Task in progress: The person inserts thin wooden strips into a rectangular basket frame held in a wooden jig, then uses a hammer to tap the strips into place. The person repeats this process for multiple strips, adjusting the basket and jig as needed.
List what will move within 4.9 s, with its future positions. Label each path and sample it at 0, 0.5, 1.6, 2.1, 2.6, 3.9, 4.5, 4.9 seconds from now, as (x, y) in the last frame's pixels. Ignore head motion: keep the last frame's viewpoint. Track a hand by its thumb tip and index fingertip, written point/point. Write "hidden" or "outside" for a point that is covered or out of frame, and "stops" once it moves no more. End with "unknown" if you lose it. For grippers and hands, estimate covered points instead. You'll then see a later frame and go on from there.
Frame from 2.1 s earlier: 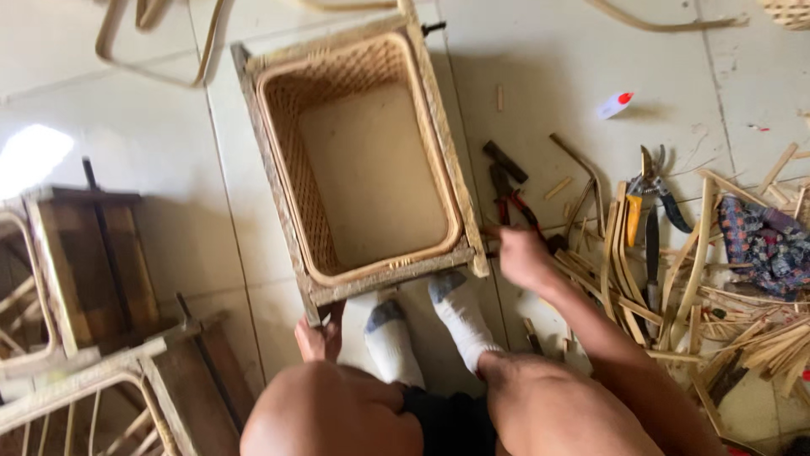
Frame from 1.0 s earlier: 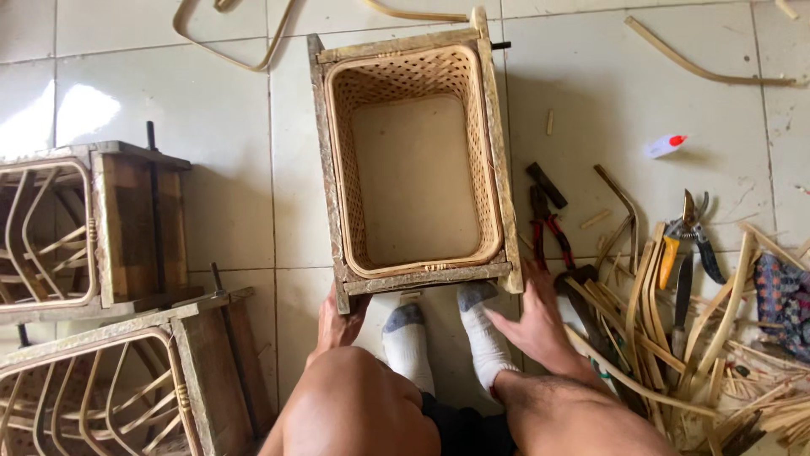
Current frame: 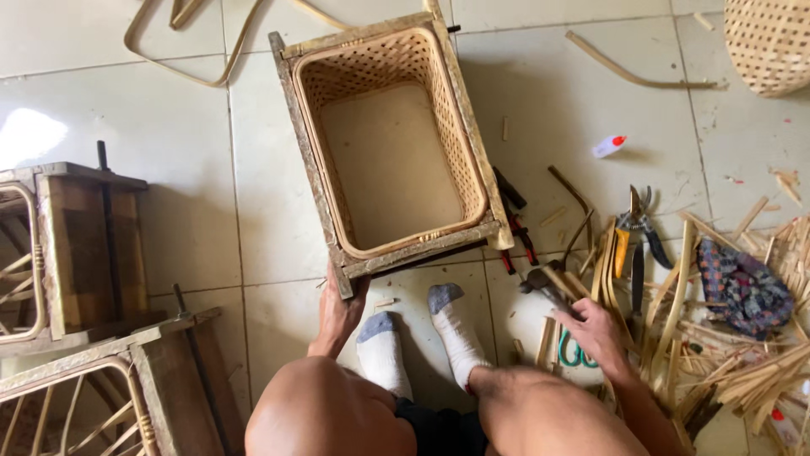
gray wooden jig with empty woven basket: (389, 142) (389, 146) (397, 139) (393, 135) (395, 134) (392, 138) (392, 125) (369, 29)
dark-handled hammer: (572, 310) (518, 298) (404, 74) outside (529, 102) (523, 305) stops
left hand: (366, 276)/(338, 249) (368, 281)/(338, 248) (364, 280)/(327, 243) (353, 277)/(319, 239) (348, 273)/(313, 233) (362, 265)/(356, 240) (359, 244)/(313, 211) (322, 119)/(276, 79)
right hand: (556, 315)/(569, 317) (506, 303)/(511, 290) (386, 39)/(369, 68) (356, 14)/(368, 22) (518, 127)/(517, 140) (631, 318)/(660, 307) (486, 236)/(493, 229) (449, 122)/(458, 129)

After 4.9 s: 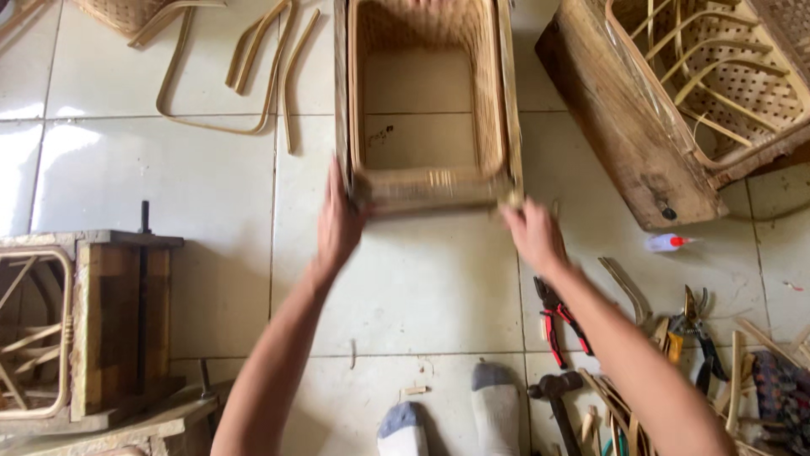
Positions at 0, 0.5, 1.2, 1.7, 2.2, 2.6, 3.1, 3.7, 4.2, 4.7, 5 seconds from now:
gray wooden jig with empty woven basket: (427, 95) outside stops
brown wooden jig with strip-braced basket: (690, 89) (690, 89) (690, 89) (690, 89) (718, 78) (682, 76) (636, 91) (611, 166) (617, 214) (532, 231) (491, 238)
white glue bottle with red cap: (666, 242) (666, 242) (668, 249) (754, 268) (749, 253) stops
left hand: (369, 194)/(326, 153) (386, 229)/(358, 187) (397, 340)/(377, 308) (405, 333)/(389, 301) (409, 334)/(395, 303) (410, 330)/(397, 300) (407, 294)/(398, 263) (532, 100)/(520, 65) (500, 138)/(512, 121) (425, 250)/(408, 237) (403, 302)/(384, 295)
right hand: (505, 207)/(513, 213) (563, 193)/(590, 161) (652, 245)/(682, 244) (726, 257)/(749, 268) (654, 108)/(698, 97) (626, 108)/(659, 115) (626, 134)/(636, 150) (635, 219)/(638, 225) (639, 294)/(689, 285) (575, 289)/(592, 280) (549, 262)/(587, 254)

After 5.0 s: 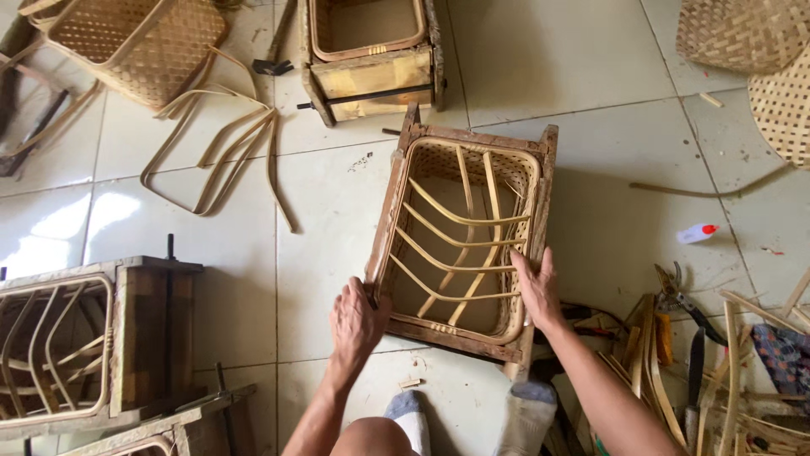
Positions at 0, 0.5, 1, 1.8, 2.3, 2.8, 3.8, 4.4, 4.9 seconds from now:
brown wooden jig with strip-braced basket: (463, 241) (423, 273) (425, 276) (435, 260) (425, 261) (415, 267) (412, 259) (402, 245) (402, 261)
dark-handled hammer: (557, 405) (557, 405) (557, 405) (557, 397) (652, 408) (599, 376) (546, 224) (459, 193) (418, 229)
left hand: (384, 297)/(367, 293) (375, 363)/(349, 342) (416, 391)/(400, 363) (405, 393)/(425, 364) (379, 361)/(368, 337) (372, 366)/(357, 340) (357, 287)/(348, 265) (355, 265)/(349, 248) (360, 311)/(351, 292)
right hand: (513, 254)/(553, 246) (481, 261)/(504, 243) (492, 280)/(515, 255) (563, 409)/(579, 393) (638, 423)/(624, 420) (574, 379)/(570, 368) (496, 195)/(496, 204) (400, 171)/(407, 181) (367, 223)/(368, 225)

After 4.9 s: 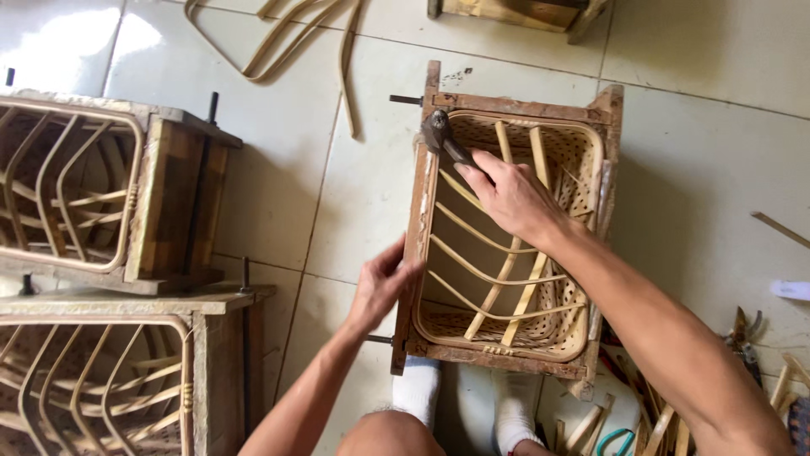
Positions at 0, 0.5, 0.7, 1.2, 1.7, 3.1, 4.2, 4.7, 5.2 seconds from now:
brown wooden jig with strip-braced basket: (509, 234) (512, 233) (512, 227) (517, 227) (512, 237) (513, 243) (513, 236) (515, 234) (538, 243)
dark-handled hammer: (494, 180) (488, 208) (484, 228) (475, 316) (486, 374) (651, 354) (631, 249) (484, 183) (636, 367)
left hand: (420, 259)/(409, 230) (419, 279)/(405, 252) (418, 308)/(402, 272) (430, 353)/(398, 289) (421, 359)/(398, 299) (450, 367)/(450, 342) (422, 287)/(409, 258) (424, 265)/(412, 232) (443, 335)/(436, 305)
right hand: (473, 168)/(467, 168) (471, 198)/(464, 189) (468, 223)/(462, 214) (467, 317)/(454, 284) (467, 372)/(456, 331) (633, 321)/(621, 309) (607, 212)/(596, 203) (461, 170)/(457, 170) (612, 355)/(618, 335)

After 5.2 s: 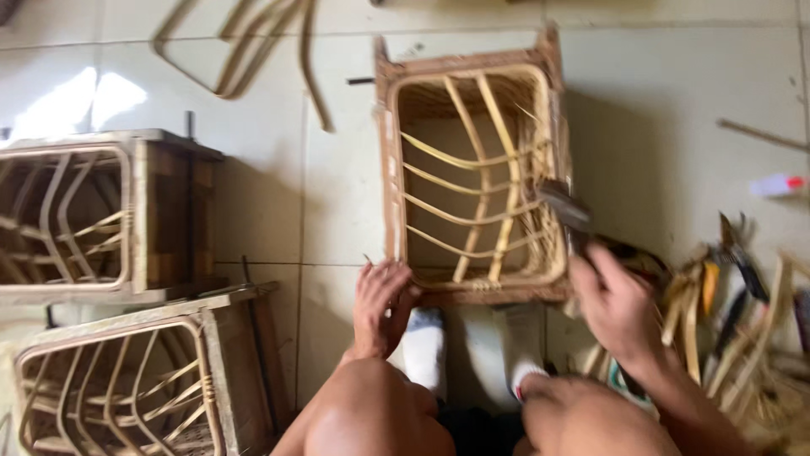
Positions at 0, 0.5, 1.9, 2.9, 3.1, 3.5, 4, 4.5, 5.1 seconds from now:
brown wooden jig with strip-braced basket: (475, 177) (482, 181) (487, 183) (455, 192) (459, 188) (462, 192) (458, 183) stops
dark-handled hammer: (595, 272) (592, 390) (577, 347) stops
red-handled pliers: (603, 276) (603, 276) (603, 276) (745, 255) outside (586, 156) (425, 113) (416, 109) (412, 123)
left hand: (415, 287)/(403, 261) (449, 309)/(437, 283) (416, 286)/(411, 262) (377, 155)/(368, 147) (377, 154)/(368, 144) (377, 142)/(367, 133) (377, 133)/(370, 125) (380, 135)/(372, 127) (381, 163)/(375, 148)
right hand: (571, 267)/(575, 249) (581, 373)/(589, 359) (613, 287)/(622, 259) (714, 278)/(708, 266) (786, 257)/(767, 231) (605, 201)/(583, 169) (449, 134)/(441, 132) (450, 132)/(461, 135) (448, 142)/(457, 148)

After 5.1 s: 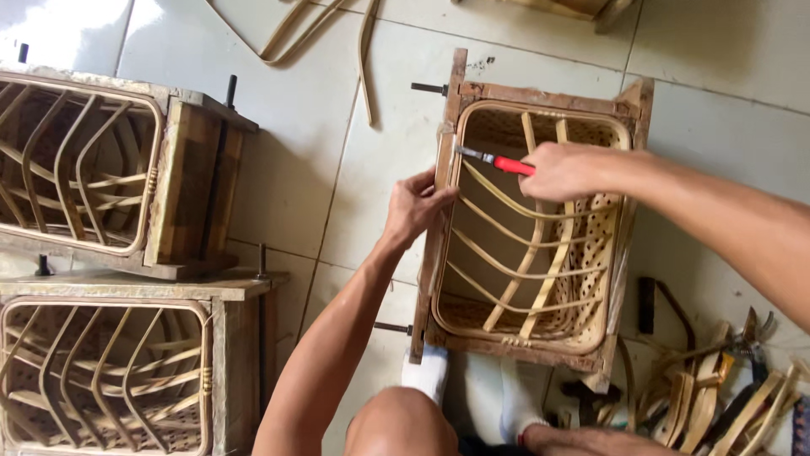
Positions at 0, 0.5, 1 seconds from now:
red-handled pliers: (509, 165) (685, 246) (666, 335)
left hand: (454, 189)/(447, 167) (436, 304)/(424, 264) (433, 316)/(418, 279)
right hand: (534, 189)/(540, 196) (654, 274)/(667, 288) (648, 365)/(649, 350)

